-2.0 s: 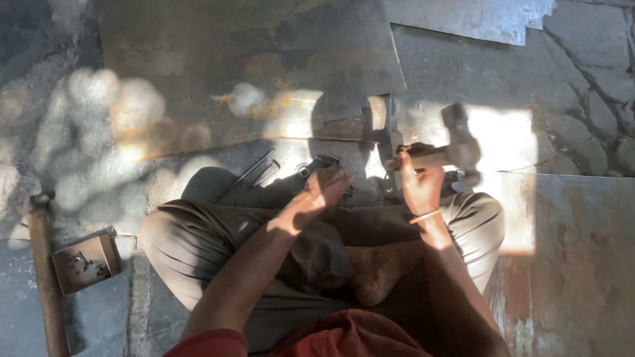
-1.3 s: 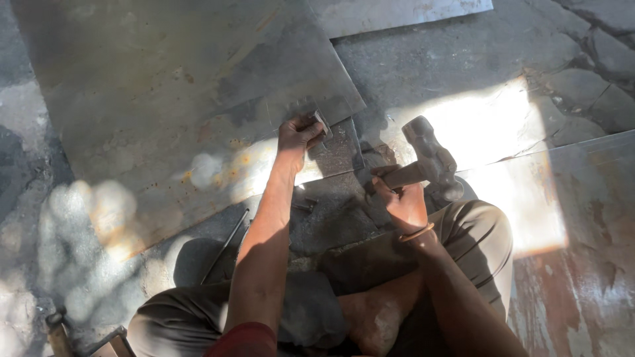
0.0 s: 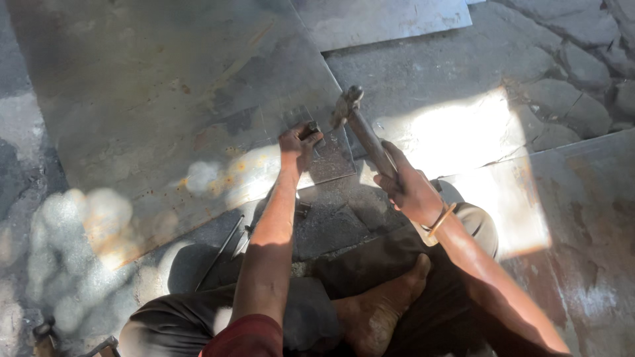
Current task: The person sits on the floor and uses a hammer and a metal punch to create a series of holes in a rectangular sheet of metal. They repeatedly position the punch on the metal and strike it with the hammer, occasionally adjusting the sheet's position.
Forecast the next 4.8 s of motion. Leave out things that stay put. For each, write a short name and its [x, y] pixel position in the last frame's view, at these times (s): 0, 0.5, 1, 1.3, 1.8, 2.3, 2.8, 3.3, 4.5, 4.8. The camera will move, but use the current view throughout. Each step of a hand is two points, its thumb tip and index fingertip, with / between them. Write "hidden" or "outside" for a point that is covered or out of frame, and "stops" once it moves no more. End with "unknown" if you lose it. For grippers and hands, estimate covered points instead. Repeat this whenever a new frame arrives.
ball-peen hammer with wooden handle: [371, 144] [344, 129] [398, 71] [350, 127] [382, 83] [413, 78] [361, 86] [360, 116] [373, 137] [367, 143]
short steel punch: [310, 131] [312, 125] [307, 127] [307, 129] [311, 130] [313, 129] [313, 128] [314, 128] [324, 134] [329, 132]
left hand: [321, 136]/[316, 123] [326, 130]/[322, 121] [316, 133]/[314, 121] [318, 133]/[317, 121] [320, 136]/[319, 124] [323, 139]/[324, 127] [319, 135]/[322, 127] [324, 137]/[325, 134] [332, 145]/[337, 138] [333, 150]/[339, 142]
right hand: [377, 180]/[383, 144] [370, 146]/[366, 104] [414, 128]/[422, 76] [372, 156]/[367, 126] [383, 126]/[399, 80] [414, 122]/[430, 66] [393, 133]/[384, 91] [381, 154]/[378, 116] [383, 177]/[394, 146] [379, 187]/[386, 154]

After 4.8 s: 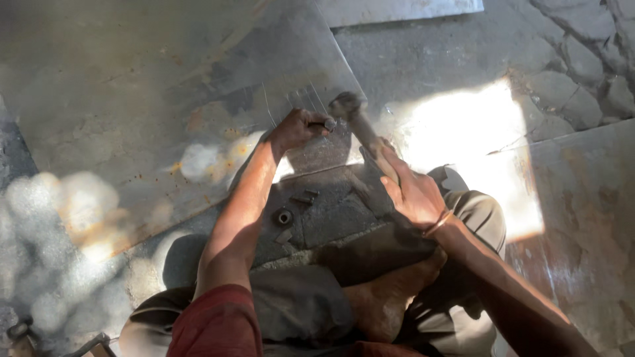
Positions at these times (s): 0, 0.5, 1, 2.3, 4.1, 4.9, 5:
ball-peen hammer with wooden handle: [369, 137] [457, 203] [460, 193] [418, 160] [356, 137] [317, 145] [310, 147]
short steel punch: [323, 125] [326, 133] [333, 133] hidden [337, 227] stops
large rusty rectangular metal sheet: [169, 99] [169, 99] [169, 99] [196, 78] [134, 122] stops
left hand: [328, 143]/[333, 136] [328, 140]/[321, 132] [320, 142]/[323, 133] [255, 174]/[228, 145] [241, 175]/[226, 157] [287, 163]/[276, 147] [286, 164]/[276, 146]
right hand: [381, 180]/[387, 147] [449, 234]/[456, 205] [440, 225]/[442, 199] [399, 182]/[390, 173] [371, 161]/[391, 118] [350, 165]/[348, 140] [347, 170]/[346, 149]

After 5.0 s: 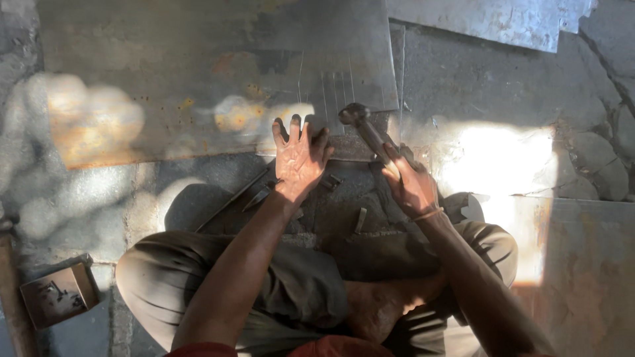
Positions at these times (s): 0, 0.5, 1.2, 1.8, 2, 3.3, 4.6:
ball-peen hammer with wooden handle: [374, 141] [398, 181] [392, 220] [392, 220] [392, 220] [555, 157] [416, 161]
short steel punch: [361, 220] [361, 220] [361, 220] [361, 220] [361, 220] [357, 150] [326, 97]
large rusty rectangular metal sheet: [218, 64] [218, 64] [221, 24] [275, 39] [270, 52] [263, 62] [263, 62]
left hand: [330, 148]/[325, 128] [242, 127]/[224, 117] [183, 155]/[188, 159] [210, 140]/[218, 147] [206, 139]/[213, 153] [351, 157]/[356, 159] [335, 105]/[334, 93]
right hand: [385, 173]/[391, 152] [404, 188]/[401, 188] [400, 97]/[398, 101] [410, 123]/[411, 125] [412, 119]/[414, 121] [482, 155]/[489, 150] [403, 203]/[405, 196]

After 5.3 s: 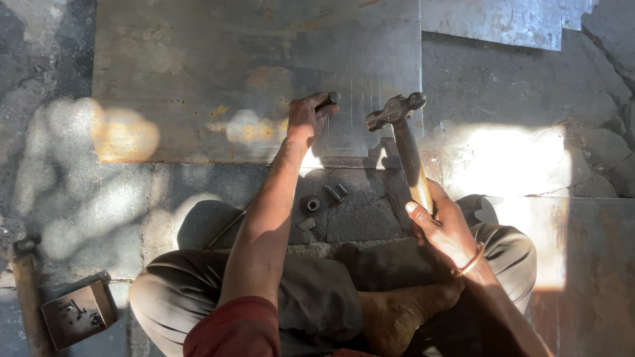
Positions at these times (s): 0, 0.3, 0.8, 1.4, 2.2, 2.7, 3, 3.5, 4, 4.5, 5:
ball-peen hammer with wooden handle: [411, 159] [558, 159] [424, 158] [585, 212] [445, 154] [396, 133] [435, 157] [591, 177] [451, 149] [566, 159] [430, 175]
short steel punch: [328, 101] [335, 102] [334, 104] [331, 103] [332, 102] [334, 108] [332, 102] [341, 104] [338, 109] [345, 108] [337, 99]
left hand: [336, 109]/[336, 97] [341, 109]/[341, 97] [341, 108]/[339, 101] [339, 108]/[338, 97] [341, 109]/[338, 101] [343, 104]/[339, 94] [340, 107]/[335, 105] [350, 112]/[341, 101] [347, 111]/[337, 108] [350, 115]/[344, 103] [347, 108]/[343, 101]
right hand: [413, 204]/[416, 179] [515, 139]/[497, 126] [418, 196]/[429, 175] [567, 157]/[542, 140] [443, 207]/[447, 183] [406, 175]/[408, 165] [431, 202]/[432, 184] [505, 175]/[502, 149] [448, 197]/[448, 178] [454, 167]/[453, 147] [431, 221]/[427, 206]

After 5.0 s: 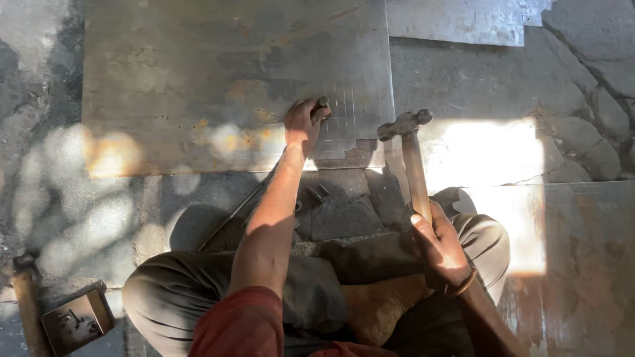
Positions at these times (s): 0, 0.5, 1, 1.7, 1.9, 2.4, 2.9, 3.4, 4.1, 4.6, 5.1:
ball-peen hammer with wooden handle: [415, 174] [490, 128] [380, 143] [566, 179] [367, 139] [518, 122] [400, 147] [415, 124] [420, 210] [469, 96] [345, 142]
short steel punch: [319, 104] [323, 107] [328, 115] [328, 108] [328, 108] [327, 108] [325, 111] [331, 111] [309, 110] [319, 104] [315, 107]
left hand: [329, 112]/[325, 106] [331, 113]/[325, 104] [334, 113]/[328, 104] [336, 117]/[329, 106] [337, 115]/[330, 106] [335, 114]/[330, 105] [329, 107]/[323, 101] [337, 120]/[334, 109] [316, 110]/[313, 102] [325, 111]/[321, 100] [320, 109]/[317, 102]
right hand: [415, 218]/[412, 204] [484, 201]/[476, 181] [393, 179]/[401, 168] [550, 167]/[530, 147] [393, 176]/[400, 171] [503, 204]/[499, 179] [403, 173]/[406, 162] [411, 163]/[417, 145] [431, 232]/[426, 228] [419, 166]/[421, 167] [381, 168]/[383, 170]

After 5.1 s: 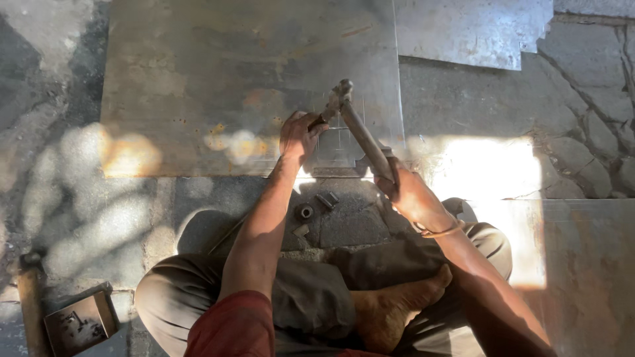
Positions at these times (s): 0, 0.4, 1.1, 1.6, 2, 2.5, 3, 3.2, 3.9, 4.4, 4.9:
ball-peen hammer with wooden handle: [365, 139] [418, 240] [446, 300] [446, 300] [446, 300] [381, 166] [333, 70] [316, 88] [299, 113] [322, 114] [343, 199]
short steel punch: [319, 121] [317, 174] hidden hidden hidden hidden hidden hidden hidden hidden hidden
large rusty rectangular metal sheet: [253, 77] [253, 77] outside outside outside [279, 42] stops
left hand: [323, 123]/[320, 117] [321, 183]/[317, 177] [198, 153]/[190, 129] [235, 139]/[266, 108] [275, 129]/[281, 133] [331, 175]/[317, 157] [326, 177]/[315, 156] [320, 165]/[314, 151] [430, 312]/[449, 297] [322, 150]/[312, 138] [344, 152]/[327, 135]
right hand: [382, 179]/[383, 181] [433, 247]/[430, 216] outside unknown

